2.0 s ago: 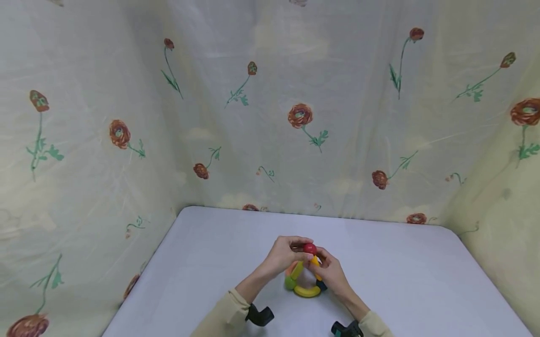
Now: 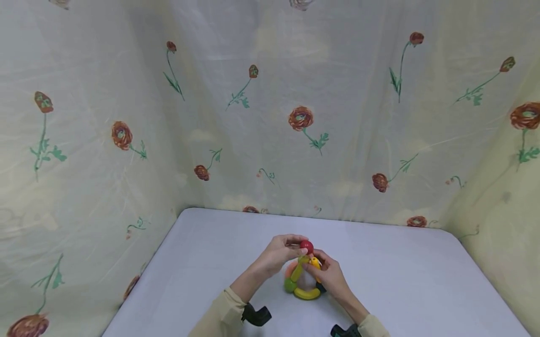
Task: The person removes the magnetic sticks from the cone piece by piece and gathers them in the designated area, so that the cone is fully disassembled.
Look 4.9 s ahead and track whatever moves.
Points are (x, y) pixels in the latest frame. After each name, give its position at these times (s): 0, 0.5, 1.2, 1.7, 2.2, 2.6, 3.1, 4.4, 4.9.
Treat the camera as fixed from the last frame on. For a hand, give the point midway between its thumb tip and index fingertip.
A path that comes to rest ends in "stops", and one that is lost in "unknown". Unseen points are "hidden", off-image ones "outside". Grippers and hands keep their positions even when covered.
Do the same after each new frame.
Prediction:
red ball: (307, 247) (296, 236) (288, 223) (285, 231) stops
straight yellow stick: (298, 270) (299, 268) (299, 268) (299, 269) (299, 268) (299, 269) (299, 268) (272, 282) (268, 283)
left hand: (311, 240) (301, 230) (293, 218) (292, 226) (286, 227) (301, 253) (305, 258) (278, 273) (312, 253)
right hand: (307, 250) (308, 250) (308, 251) (309, 251) (308, 251) (310, 251) (309, 250) (310, 249) (319, 250)

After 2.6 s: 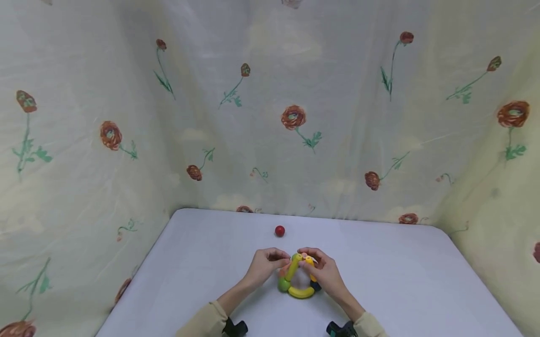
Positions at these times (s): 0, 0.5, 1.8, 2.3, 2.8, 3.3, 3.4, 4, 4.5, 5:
straight yellow stick: (293, 268) (293, 267) (265, 281) stops
straight orange stick: (312, 269) (312, 268) (313, 267) (316, 267) (326, 269) (329, 270) (330, 271) (337, 279) (336, 289) hidden
straight pink stick: (304, 256) (304, 258) (304, 257) (304, 258) (301, 262) (299, 277) stops
left hand: (295, 251) (298, 257) (272, 272) (305, 252) (307, 256) (303, 273) (303, 273) (298, 265) (291, 255) (277, 269)
right hand: (304, 250) (303, 249) (304, 248) (313, 249) (327, 253) (331, 255) (330, 255) (336, 270) (321, 265) (311, 269)

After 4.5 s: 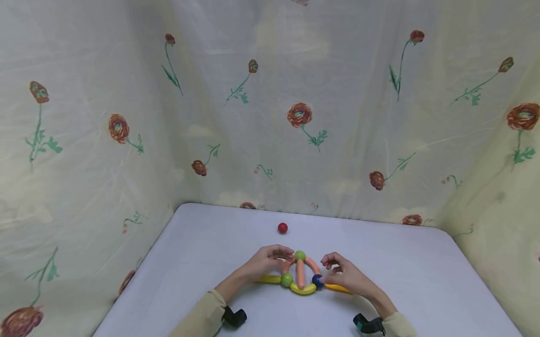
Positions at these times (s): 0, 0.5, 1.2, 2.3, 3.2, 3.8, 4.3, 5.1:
straight yellow stick: (268, 279) (268, 280) (268, 278) (262, 238) stops
left hand: (293, 253) (279, 266) (275, 270) (270, 233) (282, 235) (305, 259) stops
right hand: (323, 263) (313, 267) stops

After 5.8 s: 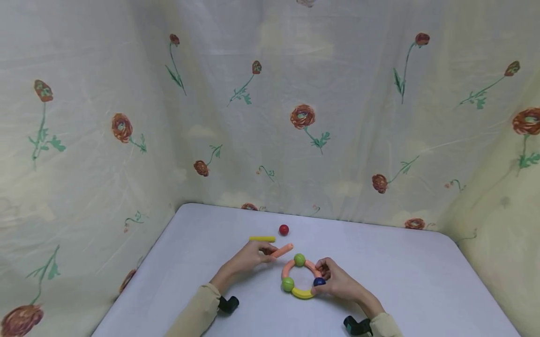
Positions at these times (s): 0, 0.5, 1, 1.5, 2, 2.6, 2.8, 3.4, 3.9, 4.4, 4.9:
straight orange stick: hidden hidden hidden (338, 290) (340, 290) (372, 255) stops
straight pink stick: (281, 252) (264, 253) stops
curved yellow stick: (303, 295) (303, 295) (303, 295) (303, 295) (303, 295) (303, 295) (303, 295) (303, 295) (307, 294) (326, 279) (326, 278)
green ball: (288, 284) (288, 284) (288, 284) (288, 284) (288, 284) (288, 284) (288, 284) (288, 284) (290, 285) (321, 293) (323, 292)
green ball: (300, 259) (300, 259) (300, 259) (300, 259) (300, 259) (300, 259) (300, 259) (300, 259) (299, 260) (293, 275) (292, 278)
dark blue ball: (319, 283) (320, 283) (319, 284) (319, 284) (319, 284) (319, 284) (319, 284) (319, 284) (321, 281) (316, 263) (313, 262)
curved pink stick: (288, 269) (288, 269) (288, 269) (289, 268) (288, 268) (289, 267) (289, 268) (287, 269) (287, 270) (302, 292) (305, 295)
curved pink stick: (313, 268) (313, 268) (313, 268) (313, 268) (313, 268) (313, 268) (313, 268) (313, 268) (314, 267) (302, 263) (300, 265)
left hand: (283, 250) (267, 249) (294, 255) (302, 269) stops
right hand: (315, 270) (315, 271) (321, 270) (329, 279) (332, 279) (360, 250) (362, 249) (342, 251) (322, 273) (322, 256) (324, 259)

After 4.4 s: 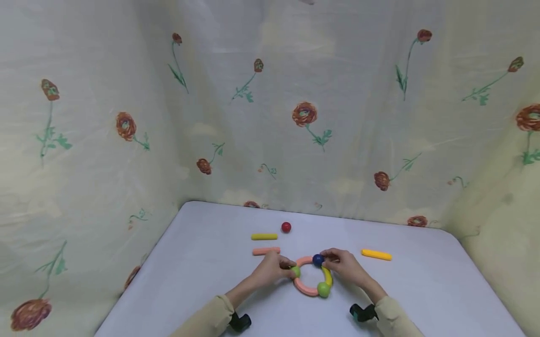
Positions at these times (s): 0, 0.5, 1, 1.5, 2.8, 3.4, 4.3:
curved yellow stick: (328, 275) (328, 274) (328, 274) (330, 274) (374, 282) stops
right hand: (324, 254) (326, 257) (328, 262) (330, 263) (375, 268) (327, 271) (326, 279)

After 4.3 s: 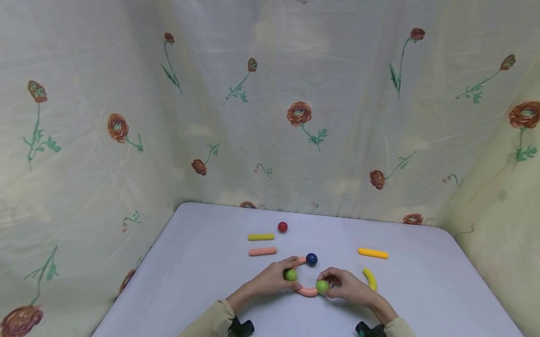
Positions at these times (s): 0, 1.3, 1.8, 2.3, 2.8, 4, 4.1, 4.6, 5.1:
green ball: (322, 286) (319, 237) stops
green ball: (291, 275) (291, 275) (291, 274) (290, 276) (299, 285) (313, 289) stops
dark blue ball: (311, 258) (311, 260) (311, 260) (311, 259) (300, 257) (289, 265) stops
curved pink stick: (305, 292) (305, 291) (305, 291) (302, 290) (316, 288) (323, 279) (323, 279) (335, 279) (351, 279)
curved pink stick: (300, 261) (300, 262) (299, 262) (298, 263) (292, 271) (297, 286) stops
left hand: (305, 265) (304, 265) (305, 261) (305, 253) (299, 260) (309, 281) stops
right hand: (322, 278) (322, 231) (324, 232) (308, 278) (319, 280) (326, 266) (325, 266) (337, 266) (352, 266)

